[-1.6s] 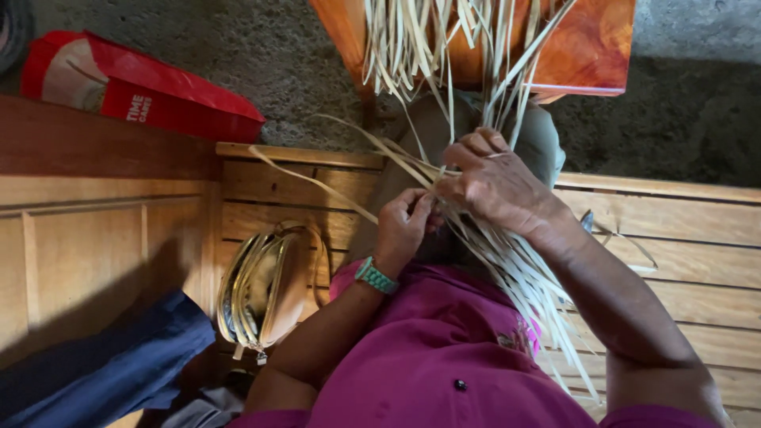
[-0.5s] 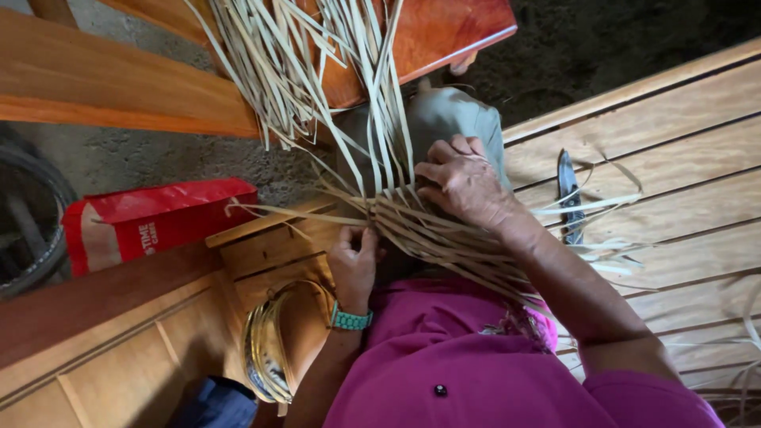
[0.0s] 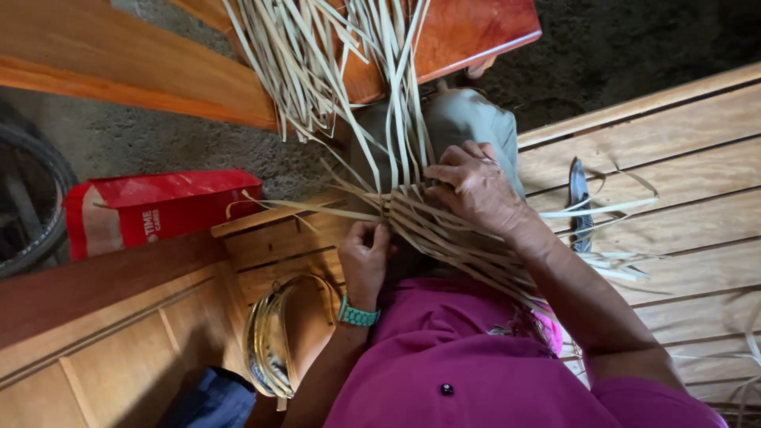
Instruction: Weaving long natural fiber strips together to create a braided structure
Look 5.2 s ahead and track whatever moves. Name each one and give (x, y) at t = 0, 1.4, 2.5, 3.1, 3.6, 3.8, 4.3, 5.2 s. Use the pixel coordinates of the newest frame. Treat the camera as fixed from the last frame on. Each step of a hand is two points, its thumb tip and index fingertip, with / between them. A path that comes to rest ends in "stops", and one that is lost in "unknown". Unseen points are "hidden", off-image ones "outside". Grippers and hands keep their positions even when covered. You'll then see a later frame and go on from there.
partly woven bunch of pale fiber strips: (407, 204) (407, 207) (413, 208) (413, 208) (415, 215) (418, 217) (421, 214) (432, 206)
left hand: (381, 227)/(382, 228) (377, 227)/(381, 227) (385, 238)/(384, 238) (383, 236)/(383, 232) (368, 218)/(359, 200) (406, 206)/(388, 187) (401, 204)/(390, 202) (424, 195)/(428, 195)
right hand: (426, 193)/(426, 177) (414, 224)/(415, 216) (429, 232)/(421, 219) (430, 229)/(425, 218) (424, 247)/(419, 241) (423, 256)/(414, 247) (441, 205)/(445, 195) (459, 191)/(460, 194)

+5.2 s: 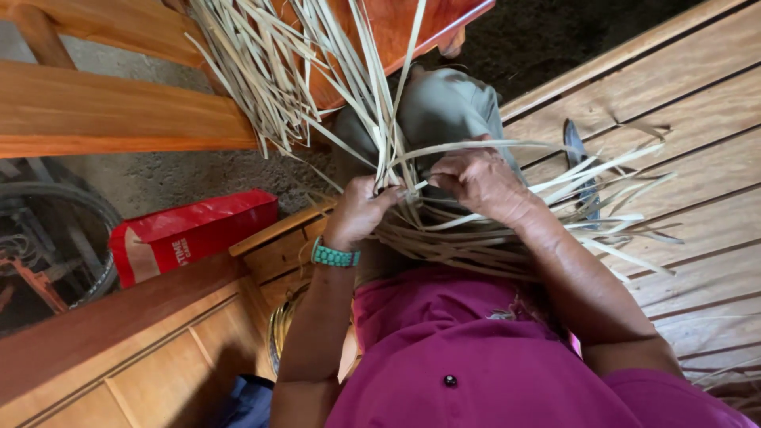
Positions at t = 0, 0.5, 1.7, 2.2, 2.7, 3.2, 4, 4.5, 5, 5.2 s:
partly woven bunch of pale fiber strips: (410, 200) (411, 199) (408, 200) (408, 202) (400, 206) (399, 210) (402, 212) (408, 209) stops
left hand: (401, 190)/(406, 190) (404, 194)/(408, 187) (405, 185)/(404, 190) (408, 187)/(405, 191) (375, 175)/(389, 173) (370, 209)/(368, 202) (381, 219)/(372, 202) (389, 212)/(383, 204) (404, 210)/(397, 195) (405, 210)/(397, 195)
right hand: (435, 180)/(436, 183) (432, 191)/(431, 193) (410, 182)/(398, 174) (428, 175)/(430, 189) (453, 195)/(449, 192) (455, 219)/(445, 197) (461, 221)/(453, 207) (462, 221)/(452, 208) (464, 226)/(453, 210) (460, 233)/(449, 216)

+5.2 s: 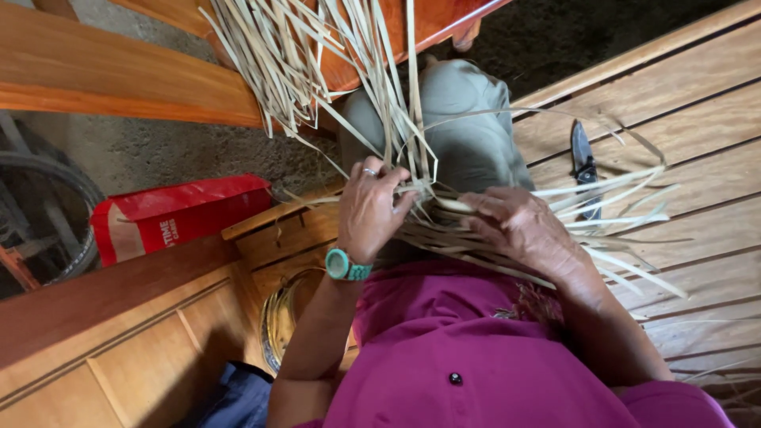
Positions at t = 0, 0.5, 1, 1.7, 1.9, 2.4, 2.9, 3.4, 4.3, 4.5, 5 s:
partly woven bunch of pale fiber strips: (422, 194) (422, 193) (406, 200) (373, 215) (385, 209) (410, 199) (415, 194) (410, 196) stops
left hand: (414, 195)/(407, 179) (412, 191)/(407, 173) (355, 196)/(337, 183) (351, 228)/(352, 218) (358, 244)/(368, 245) (384, 205)/(380, 192) (394, 192)/(383, 181) (360, 175)/(360, 163) (384, 217)/(368, 206) (379, 212)/(365, 201) (380, 203)/(367, 194)
right hand: (469, 221)/(459, 204) (477, 215)/(475, 211) (466, 216)/(460, 204) (372, 207)/(381, 201) (410, 198)/(415, 194) (439, 214)/(438, 214) (439, 222)/(437, 220) stops

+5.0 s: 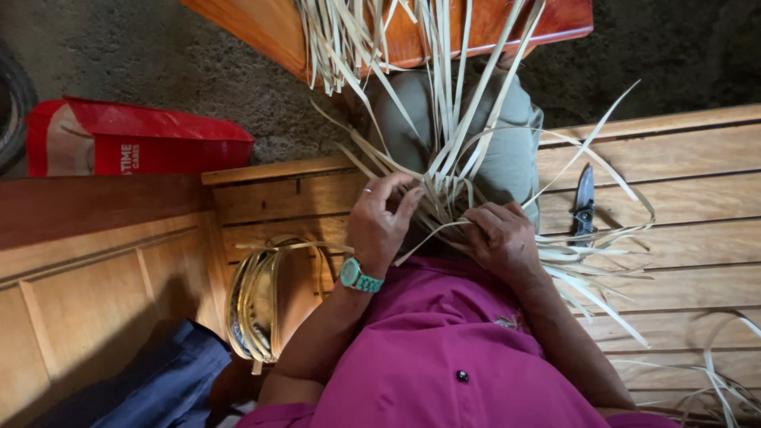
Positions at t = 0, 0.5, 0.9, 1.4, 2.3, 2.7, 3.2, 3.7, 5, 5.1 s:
partly woven bunch of pale fiber strips: (445, 193) (445, 193) (449, 193) (448, 196) (434, 193) (430, 192) (440, 192) (466, 192) (429, 194) (429, 192)
left hand: (421, 190)/(410, 177) (410, 183)/(408, 174) (424, 186)/(421, 171) (416, 192)/(417, 184) (415, 193)/(415, 184) (416, 193)/(418, 184) (393, 181)/(399, 159) (447, 186)/(453, 173) (418, 176)/(405, 182) (425, 176)/(404, 181)
right hand: (463, 220)/(465, 220) (463, 220)/(465, 217) (464, 224)/(465, 219) (476, 192)/(475, 169) (449, 190)/(451, 170) (440, 190)/(441, 171) (457, 197)/(458, 169) (486, 170)/(479, 167) (422, 175)/(419, 161) (419, 176)/(420, 164)

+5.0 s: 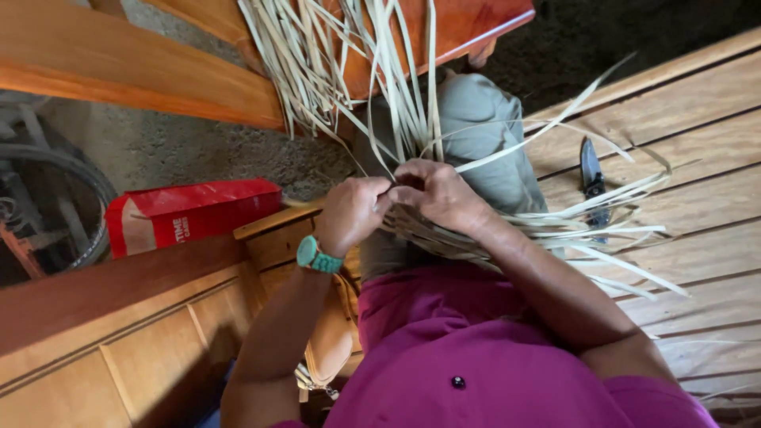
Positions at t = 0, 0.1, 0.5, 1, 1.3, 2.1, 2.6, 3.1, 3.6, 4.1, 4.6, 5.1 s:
partly woven bunch of pale fiber strips: (407, 208) (406, 207) (415, 204) (417, 208) (419, 214) (421, 220) (414, 214) (413, 215) (420, 216) (421, 220) (427, 211) (420, 213)
left hand: (392, 194)/(381, 203) (396, 193)/(379, 202) (392, 191)/(393, 183) (396, 206)/(402, 201) (400, 204)/(403, 200) (408, 212)/(400, 217) (408, 210)/(400, 209) (402, 211)/(402, 211) (405, 205)/(403, 206) (409, 206)/(407, 208) (417, 205)/(405, 209) (411, 200)/(415, 204)
right hand: (395, 193)/(391, 180) (395, 193)/(394, 182) (396, 188)/(394, 184) (401, 222)/(408, 219) (430, 196)/(428, 210) (407, 198)/(405, 203) (417, 205)/(426, 204) (408, 201)/(411, 199) (419, 224)/(423, 212) (421, 223)/(421, 218) (414, 199)/(422, 199) (411, 211)/(418, 199)

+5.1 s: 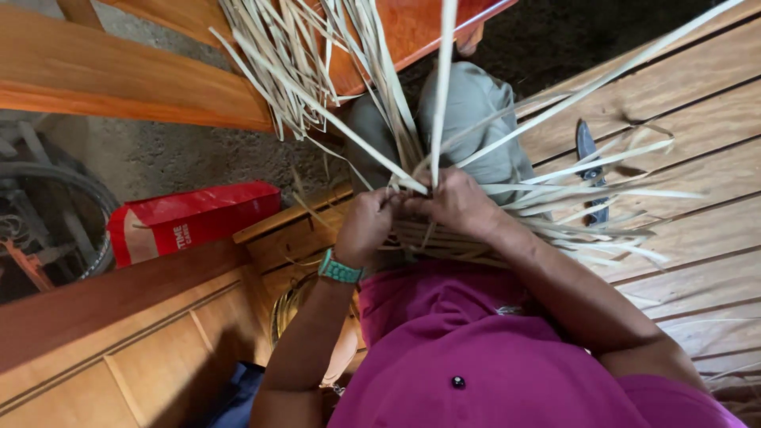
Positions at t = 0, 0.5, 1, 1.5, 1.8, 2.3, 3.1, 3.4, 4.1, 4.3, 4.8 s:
partly woven bunch of pale fiber strips: (414, 208) (420, 211) (421, 211) (420, 205) (422, 197) (420, 202) (427, 199) (425, 198) (437, 200) (446, 193) (444, 188)
left hand: (404, 196)/(408, 199) (406, 199)/(406, 202) (408, 200)/(405, 206) (414, 199)/(404, 212) (418, 195)/(412, 199) (407, 195)/(413, 193) (416, 190)/(417, 192) (427, 195)/(416, 194) (413, 192)/(413, 180) (410, 191)/(407, 188) (432, 185)/(422, 180)
right hand: (404, 207)/(411, 194) (421, 206)/(443, 205) (423, 212)/(433, 211) (410, 196)/(410, 198) (424, 181)/(430, 182) (420, 210)/(422, 202) (430, 192)/(433, 194) (432, 197)/(436, 181) (442, 206)/(449, 195) (462, 205)/(506, 138) (415, 292)/(438, 290)

